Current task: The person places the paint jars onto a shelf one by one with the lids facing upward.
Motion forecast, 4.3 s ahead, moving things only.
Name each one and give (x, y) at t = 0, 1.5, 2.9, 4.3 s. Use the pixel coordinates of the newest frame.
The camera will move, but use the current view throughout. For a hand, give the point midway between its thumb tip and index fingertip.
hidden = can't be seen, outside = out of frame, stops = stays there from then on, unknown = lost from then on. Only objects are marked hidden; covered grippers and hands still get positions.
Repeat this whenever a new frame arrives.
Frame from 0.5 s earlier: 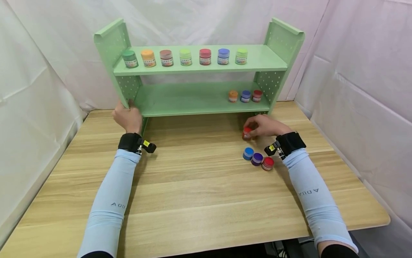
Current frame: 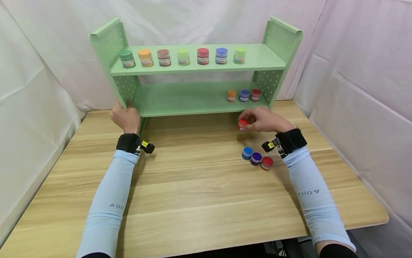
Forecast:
small red-lidded paint jar: (243, 125) (218, 98) stops
right hand: (242, 125) (216, 98) (214, 91) (244, 147)

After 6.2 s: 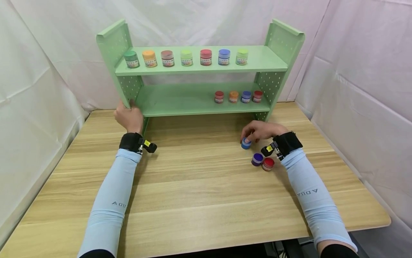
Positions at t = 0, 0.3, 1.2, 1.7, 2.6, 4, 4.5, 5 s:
small blue paint jar: (246, 144) (246, 140) (247, 134) (246, 134) (247, 133) (243, 128) (237, 128) (218, 129)
right hand: (244, 141) (244, 137) (246, 132) (246, 131) (246, 133) (242, 128) (235, 129) (217, 130)

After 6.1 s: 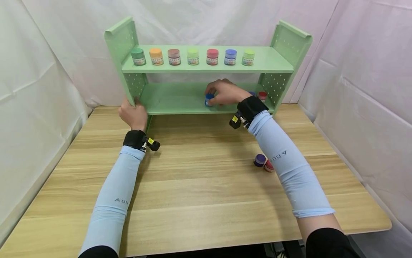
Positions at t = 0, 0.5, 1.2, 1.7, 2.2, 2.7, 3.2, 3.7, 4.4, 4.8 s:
small dark purple paint jar: (259, 161) (259, 161) (259, 161) (259, 161) (259, 161) (259, 161) (259, 161) (259, 161) (258, 157) (253, 148)
right hand: (207, 99) (207, 93) (208, 95) (207, 95) (214, 90) (234, 110) (246, 134) (256, 150) (258, 153) (254, 144)

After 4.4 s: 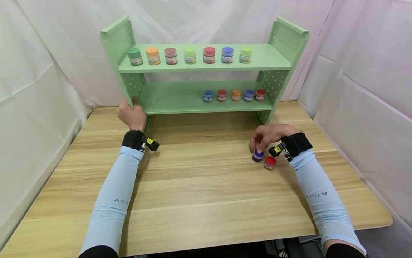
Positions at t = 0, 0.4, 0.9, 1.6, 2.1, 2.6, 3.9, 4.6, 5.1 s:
small dark purple paint jar: (257, 156) (252, 146) (251, 138) (251, 137) (251, 135) (251, 135) (251, 135) (249, 131) (229, 129)
right hand: (257, 151) (253, 143) (253, 134) (252, 135) (252, 134) (251, 133) (252, 134) (249, 131) (228, 128)

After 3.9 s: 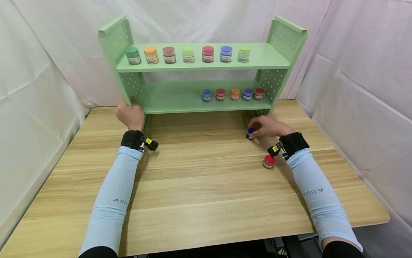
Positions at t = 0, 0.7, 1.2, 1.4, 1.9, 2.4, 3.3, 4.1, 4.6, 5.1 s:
small dark purple paint jar: (250, 134) (248, 130) (228, 128) (216, 121) (197, 105) (192, 100) (191, 97) stops
right hand: (251, 133) (248, 130) (227, 128) (215, 120) (195, 102) (189, 98) (191, 94) (190, 93) (194, 90) (222, 106)

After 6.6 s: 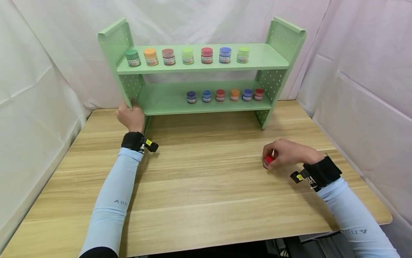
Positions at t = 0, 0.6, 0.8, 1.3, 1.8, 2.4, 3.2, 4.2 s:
small red-lidded paint jar: (268, 162) (255, 152) (245, 146) (231, 135) (229, 134) (228, 135) (227, 135) (185, 110)
right hand: (268, 166) (255, 155) (245, 148) (230, 138) (228, 135) (227, 136) (225, 136) (182, 109)

